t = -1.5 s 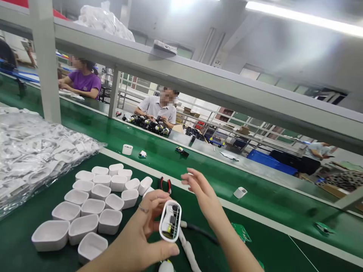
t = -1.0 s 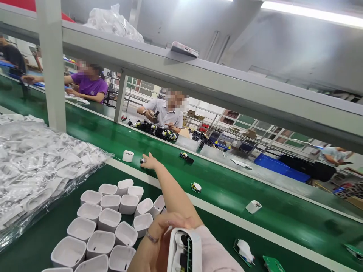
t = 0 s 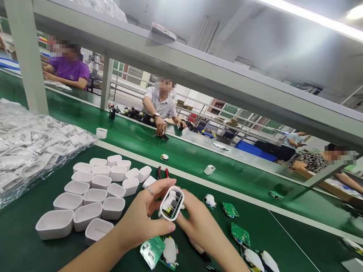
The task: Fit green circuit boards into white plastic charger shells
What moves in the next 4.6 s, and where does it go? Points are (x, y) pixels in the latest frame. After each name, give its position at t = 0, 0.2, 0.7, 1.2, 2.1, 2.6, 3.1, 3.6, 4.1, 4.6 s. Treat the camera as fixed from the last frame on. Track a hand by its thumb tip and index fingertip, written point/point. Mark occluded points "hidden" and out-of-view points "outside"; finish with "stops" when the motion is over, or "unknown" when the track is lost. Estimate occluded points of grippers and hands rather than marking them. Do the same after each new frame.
white plastic charger shell: (171, 204) (172, 209) (175, 214) (176, 216) (150, 173) (140, 144) stops
green circuit board: (172, 204) (175, 207) (177, 214) (178, 216) hidden hidden hidden hidden hidden hidden
green circuit board: (164, 157) (164, 157) (164, 157) (164, 157) (164, 157) (164, 157) (130, 127) (198, 206) (202, 215) (209, 218)
white plastic charger shell: (130, 186) (130, 186) (130, 186) (130, 186) (130, 186) (130, 186) (147, 193) (170, 203) (171, 214) (172, 207)
left hand: (172, 226)/(175, 185) (174, 230)/(177, 194) (176, 233)/(182, 201) (177, 235)/(183, 201) (156, 188)/(146, 164) unknown
right hand: (173, 211)/(164, 199) (202, 211)/(182, 202) (201, 217)/(176, 207) (201, 218)/(177, 215) (150, 169)/(150, 157) (136, 139)/(138, 136) (139, 135)/(139, 134) (199, 202)/(198, 201) (199, 218)/(197, 207) (209, 231)/(213, 212)

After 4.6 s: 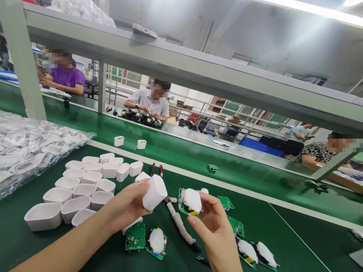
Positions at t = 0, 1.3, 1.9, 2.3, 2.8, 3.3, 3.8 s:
green circuit board: (191, 202) (167, 214) (161, 210) (158, 213) (164, 216) stops
white plastic charger shell: (154, 193) (155, 204) (156, 207) (157, 213) (167, 218) (172, 216) (165, 217)
left hand: (154, 183)/(159, 182) (159, 187)/(161, 188) (155, 188)/(164, 193) (159, 194)/(167, 203) (165, 200)/(169, 204) (162, 213)/(158, 193) (156, 211)/(157, 217)
right hand: (189, 213)/(195, 196) (172, 227)/(172, 213) (169, 227)/(166, 210) (159, 232)/(159, 219) (165, 230)/(172, 211) (173, 227)/(182, 204) (168, 228)/(177, 205)

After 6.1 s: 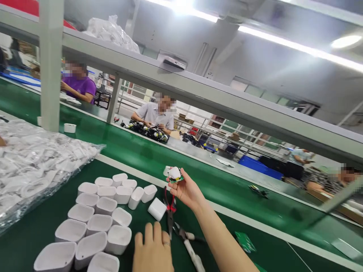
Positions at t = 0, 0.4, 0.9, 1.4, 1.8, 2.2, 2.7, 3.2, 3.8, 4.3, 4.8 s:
white plastic charger shell: hidden hidden (148, 269) (184, 261) (190, 270) (180, 269) outside outside outside outside outside
green circuit board: (175, 175) (225, 268) outside outside outside outside outside outside outside outside outside
left hand: (163, 248)/(164, 234) (165, 269)/(157, 241) outside/(162, 263) outside/(190, 246) outside/(198, 256) outside/(189, 260) outside/(198, 271) outside outside outside/(206, 271) outside
right hand: (178, 169)/(168, 170) (218, 254)/(210, 241) outside/(215, 256) outside/(212, 253) outside outside outside outside outside outside outside/(227, 265)

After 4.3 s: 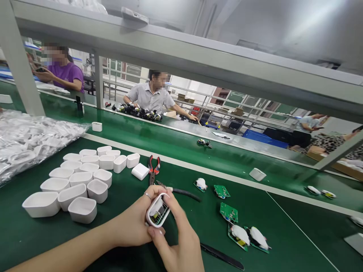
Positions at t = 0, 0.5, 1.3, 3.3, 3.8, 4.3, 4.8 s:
green circuit board: (128, 225) (128, 225) (128, 225) (128, 225) (128, 225) (139, 205) (173, 179)
white plastic charger shell: (158, 210) (169, 207) (167, 209) (139, 140) stops
green circuit board: (159, 211) (166, 204) (159, 205) hidden hidden hidden hidden
white plastic charger shell: (82, 210) (82, 210) (82, 210) (82, 210) (82, 210) (82, 210) (100, 205)
left hand: (163, 233)/(168, 197) (156, 206)/(169, 205) (151, 201)/(151, 211) unknown
right hand: (158, 224)/(165, 196) (168, 218)/(184, 190) (165, 220)/(173, 197) (148, 106)/(142, 96) (135, 230)/(136, 208) (132, 218)/(136, 188) (178, 176)/(173, 168)

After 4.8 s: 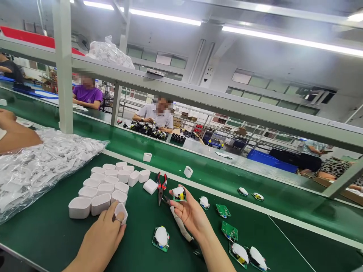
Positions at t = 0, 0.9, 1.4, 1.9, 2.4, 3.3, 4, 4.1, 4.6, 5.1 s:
green circuit board: (179, 194) (181, 202) (172, 207) (170, 208) (168, 207) (167, 206) (173, 205) (172, 204) (169, 205) (165, 209)
white plastic charger shell: (120, 213) (161, 193) (163, 197) (164, 199) (164, 200) (167, 201) (176, 200) (175, 200) (172, 203) (169, 204)
left hand: (120, 219)/(123, 219) (164, 196)/(165, 186) (162, 199)/(170, 189) (162, 203)/(169, 192) (162, 208)/(170, 195) (170, 217)/(171, 198) (167, 204)/(169, 189) (166, 204)/(168, 189) (163, 201)/(164, 204) (164, 206)/(166, 195)
right hand: (184, 191)/(179, 185) (181, 208)/(185, 196) (168, 215)/(180, 205) (166, 214)/(177, 203) (164, 214)/(174, 201) (164, 215)/(166, 206) (174, 214)/(180, 193) (174, 214)/(178, 193) (171, 218)/(175, 196) (169, 218)/(173, 197)

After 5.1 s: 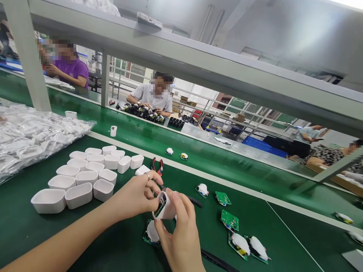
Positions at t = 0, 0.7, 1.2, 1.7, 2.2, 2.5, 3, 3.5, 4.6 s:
white plastic charger shell: (164, 206) (184, 147) (168, 147) stops
white plastic charger shell: (103, 190) (103, 190) (103, 190) (103, 190) (101, 185) (147, 186) (148, 195) (159, 197) (158, 190)
green circuit board: (170, 151) (170, 151) (155, 143) (165, 141) (168, 211) (176, 205) (183, 202) (185, 200) (196, 200)
green circuit board: (184, 156) (184, 156) (176, 152) (167, 147) (168, 226) (171, 224) stops
left hand: (159, 201)/(162, 187) (156, 201)/(167, 202) unknown
right hand: (165, 214)/(171, 191) (193, 151)/(197, 149) (157, 143)/(160, 141) (167, 133)/(165, 136) (160, 222)/(161, 210) (171, 220)/(177, 192) (184, 209)/(187, 191) (184, 210)/(189, 194) (201, 203)/(200, 193)

